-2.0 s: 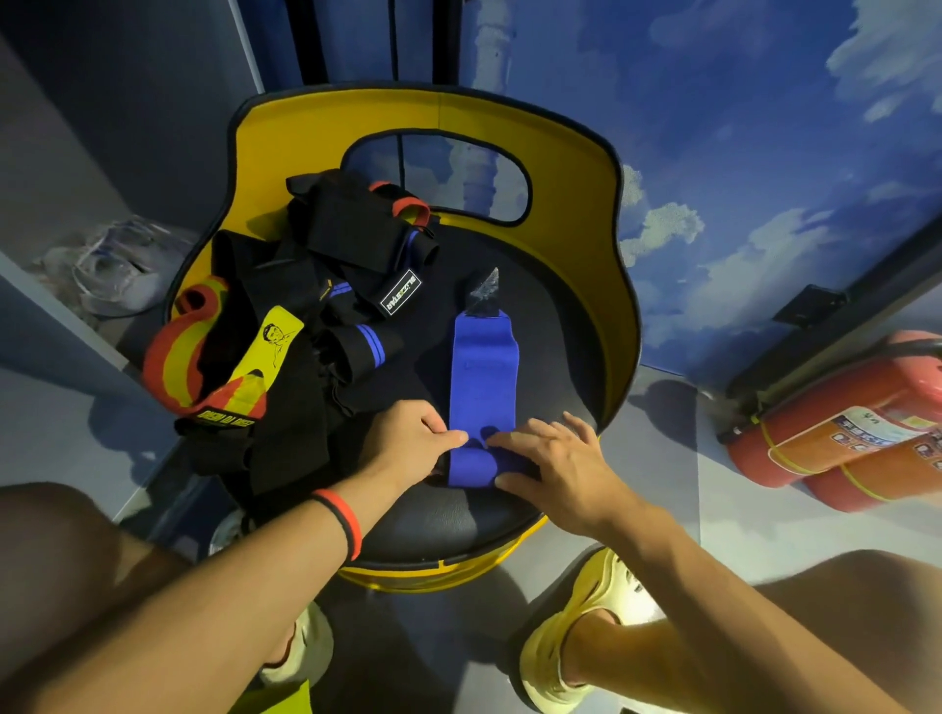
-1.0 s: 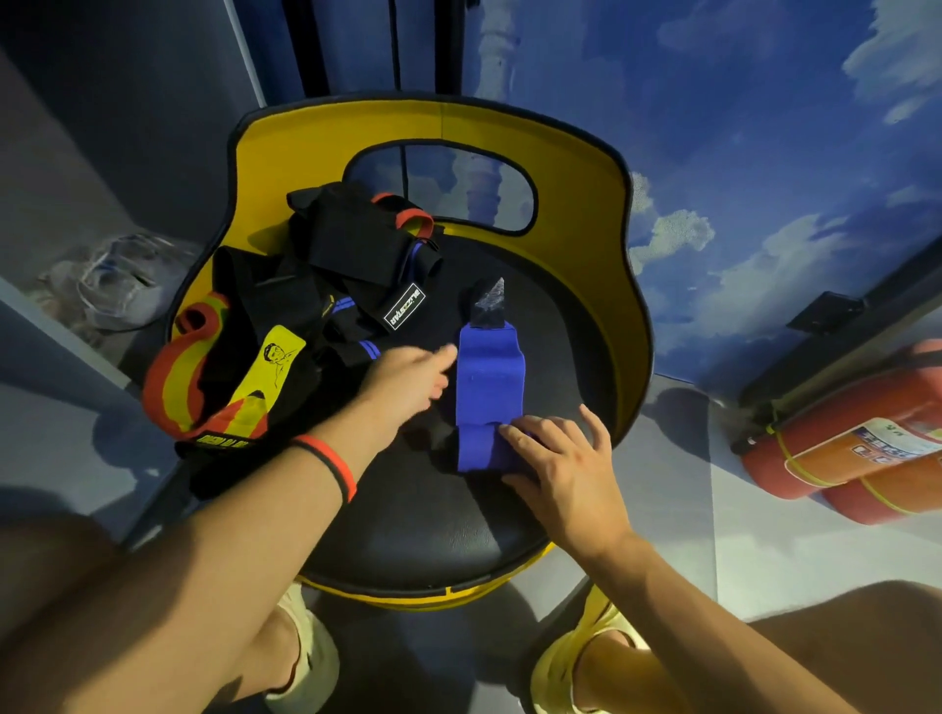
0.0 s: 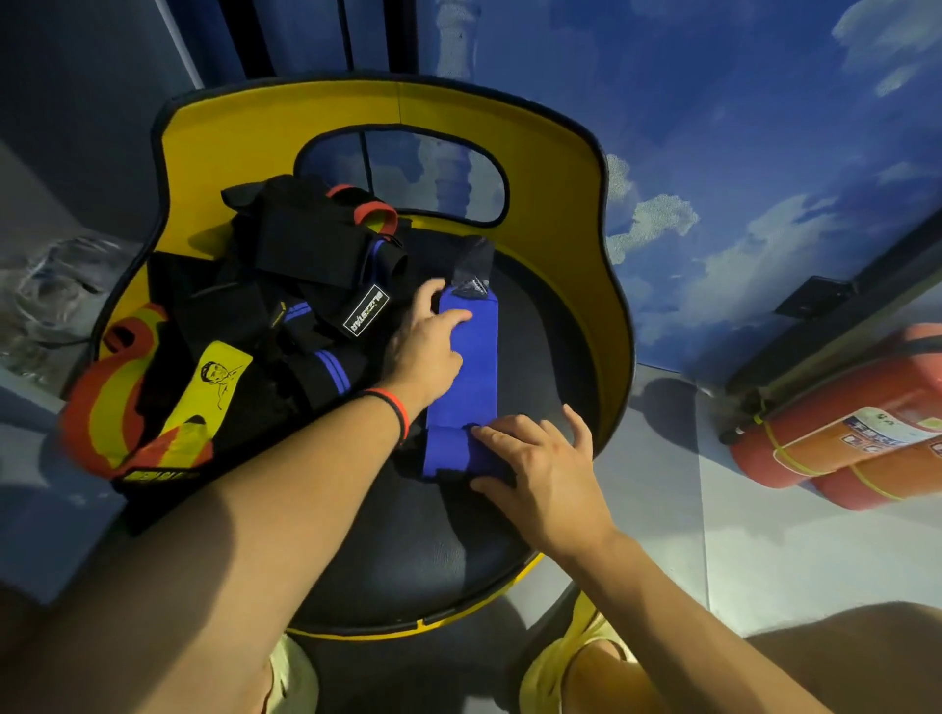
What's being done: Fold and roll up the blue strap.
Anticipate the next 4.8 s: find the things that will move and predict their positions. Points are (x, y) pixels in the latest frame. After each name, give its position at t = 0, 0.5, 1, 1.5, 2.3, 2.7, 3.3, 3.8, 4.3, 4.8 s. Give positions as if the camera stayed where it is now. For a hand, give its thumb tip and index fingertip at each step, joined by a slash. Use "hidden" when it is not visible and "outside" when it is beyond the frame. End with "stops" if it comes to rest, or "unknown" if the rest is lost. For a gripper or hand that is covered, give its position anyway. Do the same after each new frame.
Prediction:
blue strap: (468, 375) (467, 382) (451, 424) (452, 425) (456, 409) (475, 413) (458, 444) (460, 433) (464, 469) (467, 457)
left hand: (439, 356)/(463, 323) (438, 407)/(446, 402) (443, 537)/(433, 479) (443, 531)/(425, 474) (456, 465)/(435, 466) (465, 464)/(437, 432) (457, 501)/(400, 512) (449, 490)/(435, 431) (452, 473)/(447, 464) (445, 440)/(441, 420)
right hand: (475, 475)/(478, 424) (474, 466)/(474, 412) (469, 517)/(462, 462) (486, 524)/(472, 455) (474, 518)/(468, 445) (467, 485)/(487, 435) (472, 522)/(470, 444) (466, 462)/(471, 426) (476, 448)/(484, 443) (473, 492)/(480, 413)

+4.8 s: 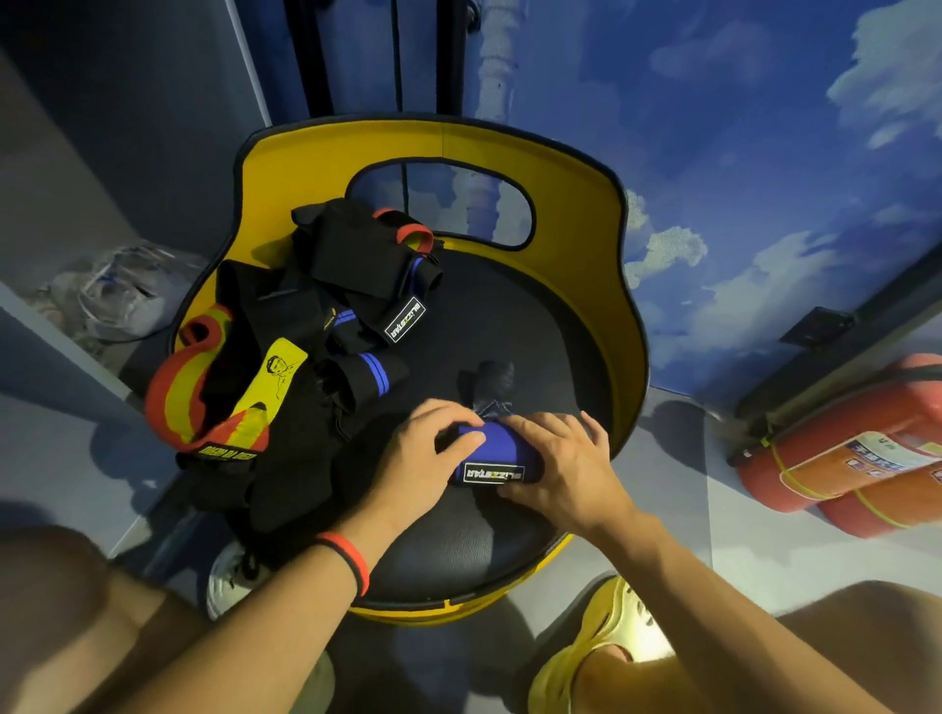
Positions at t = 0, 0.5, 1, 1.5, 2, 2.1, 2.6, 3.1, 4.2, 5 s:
left hand: (476, 435)/(472, 417) (477, 492)/(475, 437) (487, 474)/(486, 422) (474, 443)/(479, 410) (481, 483)/(484, 405) (481, 487)/(483, 408) (482, 482)/(475, 405) (494, 486)/(480, 396) (486, 442)/(502, 406) (518, 498)/(488, 423)
right hand: (499, 484)/(506, 414) (494, 484)/(506, 425) (488, 471)/(501, 421) (498, 490)/(499, 426) (490, 488)/(498, 411) (493, 489)/(496, 413) (494, 482)/(502, 400) (493, 481)/(503, 392) (530, 420)/(504, 412) (515, 425)/(505, 417)

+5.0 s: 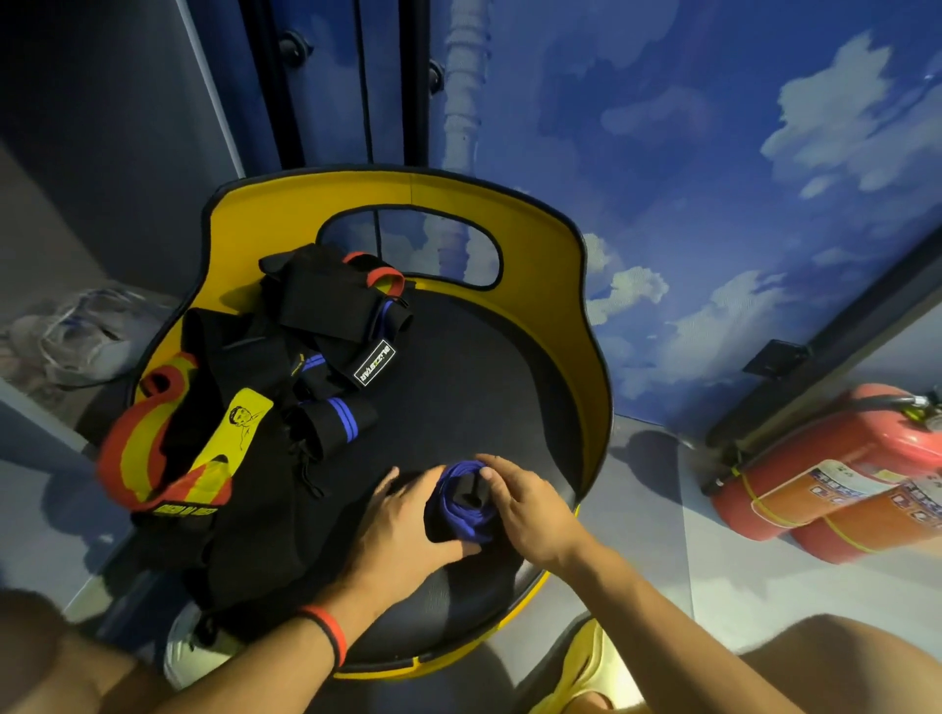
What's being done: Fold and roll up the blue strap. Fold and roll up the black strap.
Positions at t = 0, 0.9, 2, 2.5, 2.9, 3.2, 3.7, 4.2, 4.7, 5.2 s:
blue strap: (467, 501) (541, 409) (561, 366) stops
black strap with white label: (369, 358) (369, 358) (369, 358) (369, 358) (369, 358) (369, 358) (372, 382) (408, 336) (424, 320) (445, 352)
red and yellow strap: (174, 474) (174, 474) (174, 474) (174, 474) (184, 471) (187, 472) (142, 415) stops
left hand: (486, 546)/(457, 467) (493, 482)/(509, 437) (438, 418)/(444, 411) (261, 363)/(256, 358) (248, 415)/(208, 388) (251, 396)/(210, 376) (318, 455)/(339, 407) (325, 395)/(317, 372) (322, 388)/(308, 343) (309, 410)/(281, 352)
right hand: (483, 471)/(474, 460) (535, 435)/(541, 373) (481, 389)/(484, 319) (374, 392)/(376, 362) (320, 395)/(323, 379) (396, 363)/(399, 349) (365, 375)/(381, 368) (421, 319)/(427, 329) (441, 297)/(436, 306) (460, 327)/(468, 331)

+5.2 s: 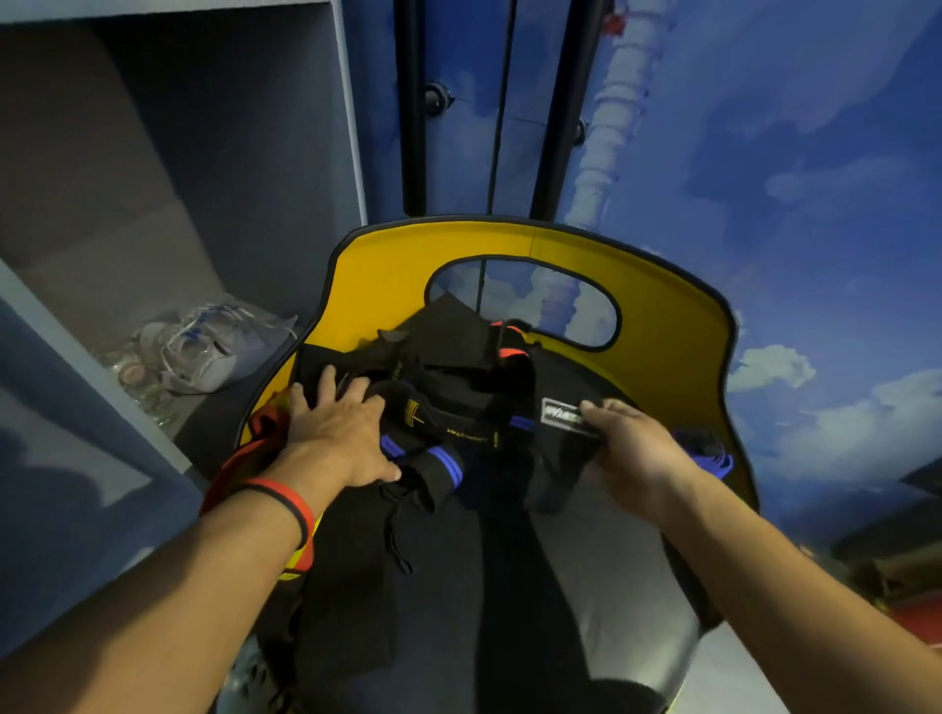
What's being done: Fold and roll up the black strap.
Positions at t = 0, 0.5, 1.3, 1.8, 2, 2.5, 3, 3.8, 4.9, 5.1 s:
black strap with white label: (562, 430) (601, 505) (524, 538) (537, 506) (587, 480) (541, 434) (554, 484) (594, 570) (583, 535) (583, 535)
black strap with red edges: (511, 342) (511, 342) (511, 342) (511, 342) (511, 342) (511, 342) (511, 342) (511, 342) (527, 373) (531, 387)
left hand: (406, 471)/(383, 401) (450, 471)/(475, 421) (435, 479)/(460, 430) (419, 455)/(422, 385) (421, 457)/(419, 382) (512, 405)/(490, 345) (493, 373)/(506, 320) (542, 503)/(569, 474) (374, 409)/(401, 393) (326, 367)/(370, 321)
right hand: (583, 405)/(597, 413) (612, 481)/(619, 474) (509, 479)/(463, 428) (549, 507)/(550, 500) (576, 466)/(602, 477) (540, 422)/(540, 431) (536, 514)/(527, 523) (582, 537)/(581, 477) (499, 433)/(503, 420) (534, 431)/(542, 435)

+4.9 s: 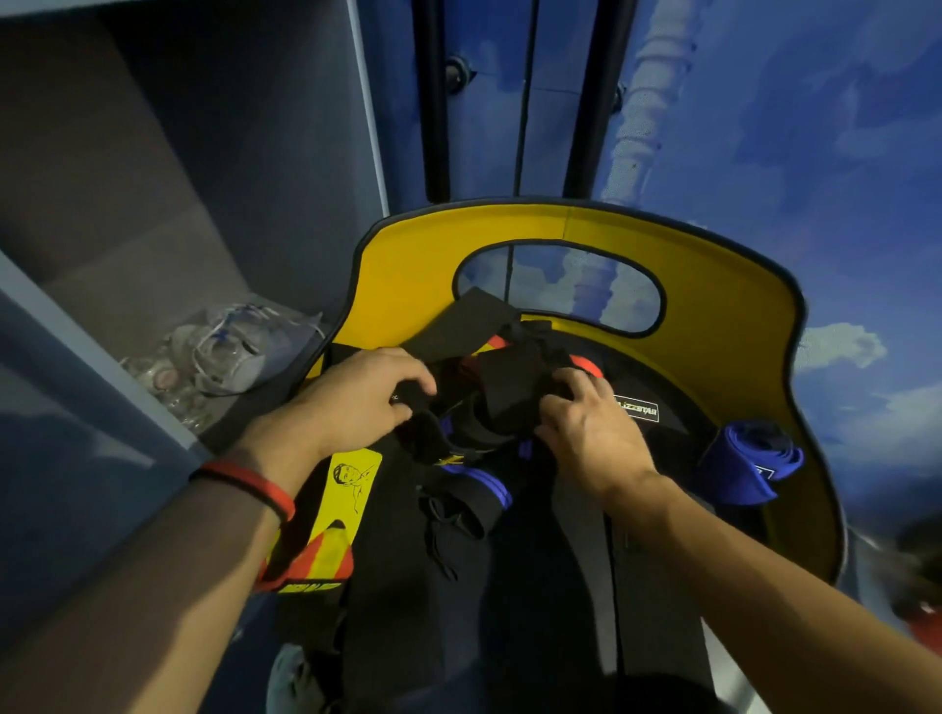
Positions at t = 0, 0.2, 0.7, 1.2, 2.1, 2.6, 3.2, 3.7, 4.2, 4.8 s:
black strap with yellow lettering: (464, 439) (464, 439) (459, 408) (482, 384) (510, 367) (531, 370) (516, 354) (439, 362) (488, 357) (398, 323)
left hand: (408, 410)/(437, 392) (358, 368)/(401, 318) (393, 392)/(401, 362) (433, 423)/(412, 392) (462, 396)/(500, 391) (372, 325)/(395, 302) (509, 380)/(501, 347) (404, 323)/(401, 318) (434, 330)/(432, 358) (359, 358)/(370, 356)
right hand: (541, 430)/(544, 416) (577, 427)/(586, 431) (456, 433)/(460, 392) (493, 399)/(491, 404) (511, 354)/(511, 363) (590, 322)/(560, 332) (567, 293)/(516, 308) (515, 362)/(505, 373) (530, 369)/(508, 374) (581, 414)/(576, 420)

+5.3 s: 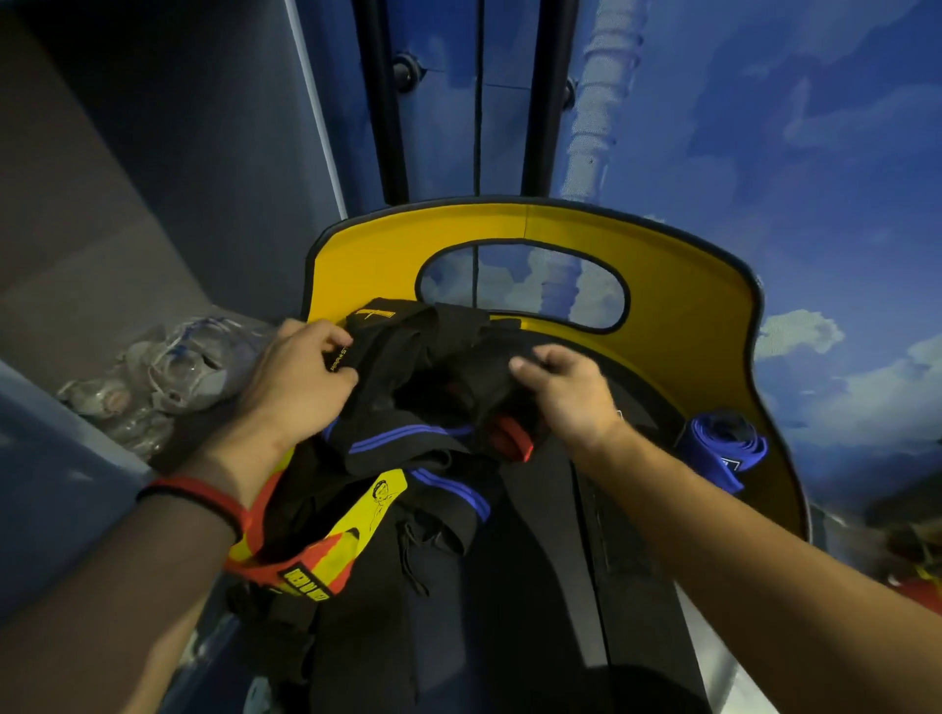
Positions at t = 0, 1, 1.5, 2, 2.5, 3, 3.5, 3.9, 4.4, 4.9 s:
red and yellow strap: (312, 552) (318, 538) (294, 485) (302, 482) (302, 484) (307, 467) stops
black strap with blue stripes: (452, 495) (452, 495) (425, 466) (418, 448) (462, 462) (509, 477) (509, 477) (509, 477) (494, 472) hidden
black strap with red edges: (500, 405) (494, 420) (502, 442) stops
black strap with yellow lettering: (361, 331) (426, 398) stops
black strap with white label: hidden hidden hidden hidden (462, 508) (566, 443) (574, 437) (467, 555) (453, 552) (446, 536)
left hand: (349, 373)/(350, 342) (384, 457)/(399, 414) (339, 362)/(342, 367) (324, 357)/(341, 359) (323, 369)/(337, 355) (309, 363)/(302, 358) (398, 364)/(383, 380) (432, 454)/(429, 425) (415, 488)/(400, 423) (441, 506)/(446, 450)
right hand: (512, 364)/(511, 367) (493, 414)/(512, 361) (455, 533)/(439, 480) (424, 470)/(433, 439) (418, 451)/(423, 434) (570, 390)/(552, 383) (586, 394)/(557, 410) (491, 599)/(510, 603) (488, 515)/(495, 485) (424, 420)/(446, 408)

